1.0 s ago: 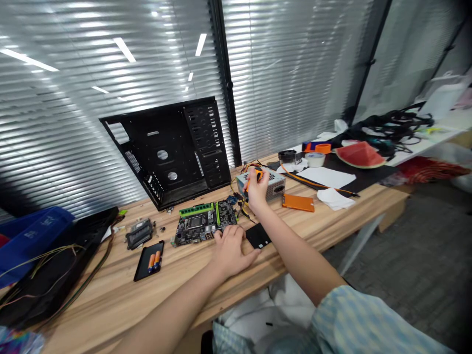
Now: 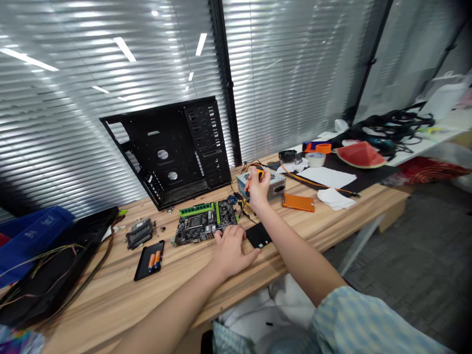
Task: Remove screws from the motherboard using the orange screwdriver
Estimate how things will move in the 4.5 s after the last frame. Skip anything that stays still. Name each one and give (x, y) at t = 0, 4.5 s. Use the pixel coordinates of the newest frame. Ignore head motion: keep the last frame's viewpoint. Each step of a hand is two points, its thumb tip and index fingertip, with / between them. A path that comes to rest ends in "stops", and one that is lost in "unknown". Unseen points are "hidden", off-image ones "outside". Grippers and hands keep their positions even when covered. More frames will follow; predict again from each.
orange and black screwdriver: (249, 183) (243, 205)
left hand: (258, 251)/(246, 242) (232, 226)/(230, 211)
right hand: (254, 165)/(259, 172) (242, 215)/(243, 220)

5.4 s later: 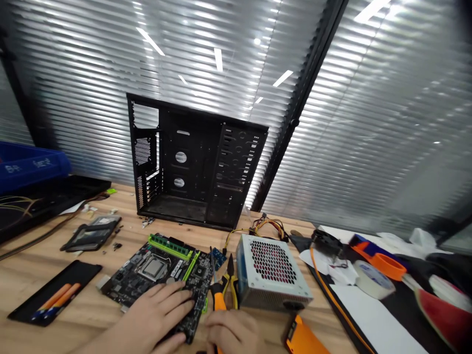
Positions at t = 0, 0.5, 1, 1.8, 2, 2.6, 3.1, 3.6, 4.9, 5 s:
orange and black screwdriver: (218, 300) (214, 316) (211, 315) (206, 314) (208, 306) (215, 300) (214, 298) (216, 300) (212, 306) (212, 306)
left hand: (182, 332)/(199, 306) (175, 315)/(186, 279) (177, 315)/(185, 288) stops
right hand: (214, 331)/(207, 337) (216, 346)/outside unknown

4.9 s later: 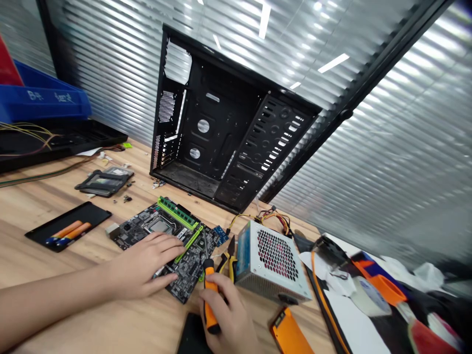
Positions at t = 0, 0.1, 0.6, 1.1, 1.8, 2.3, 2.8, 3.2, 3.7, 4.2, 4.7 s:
right hand: (214, 310)/(199, 295) (213, 310)/(199, 297) (217, 319)/(195, 297) (217, 314)/(195, 297) (217, 314)/(195, 297) (216, 312)/(195, 297) (215, 310)/(195, 298) (218, 314)/(196, 298) stops

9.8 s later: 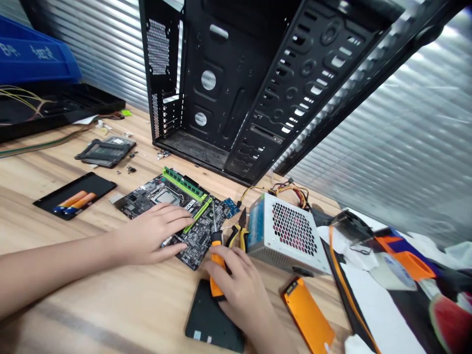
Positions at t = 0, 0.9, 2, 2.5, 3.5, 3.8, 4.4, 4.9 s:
orange and black screwdriver: (217, 249) (219, 249) (218, 249) (216, 248) (219, 247) (247, 235) (394, 192) (370, 188)
left hand: (184, 244)/(196, 225) (186, 246)/(196, 225) (188, 240)/(197, 219) (191, 229)/(200, 209) unknown
right hand: (226, 274)/(205, 266) (220, 269)/(206, 267) (230, 273)/(209, 269) (218, 272)/(204, 267) (215, 272)/(208, 263) (243, 288)/(229, 278) (396, 165)/(412, 158) (366, 164)/(379, 158)

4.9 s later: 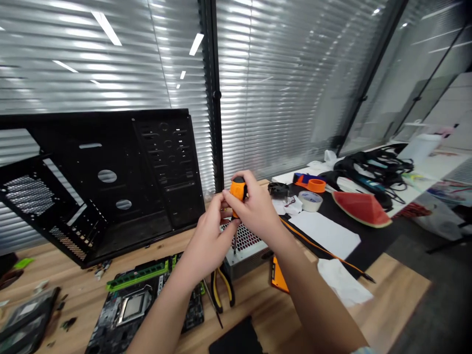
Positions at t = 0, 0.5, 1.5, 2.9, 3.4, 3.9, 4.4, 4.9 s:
left hand: (240, 218)/(239, 196) (236, 223)/(237, 202) (232, 225)/(234, 208) (234, 223)/(233, 204) (237, 225)/(236, 208) (245, 225)/(242, 202) (247, 230)/(246, 213) (243, 229)/(243, 219)
right hand: (226, 192)/(231, 182) (223, 195)/(227, 185) (221, 198)/(224, 187) (223, 198)/(225, 187) (218, 196)/(229, 191) (224, 194)/(224, 190) (216, 197)/(222, 198) (217, 197)/(225, 202)

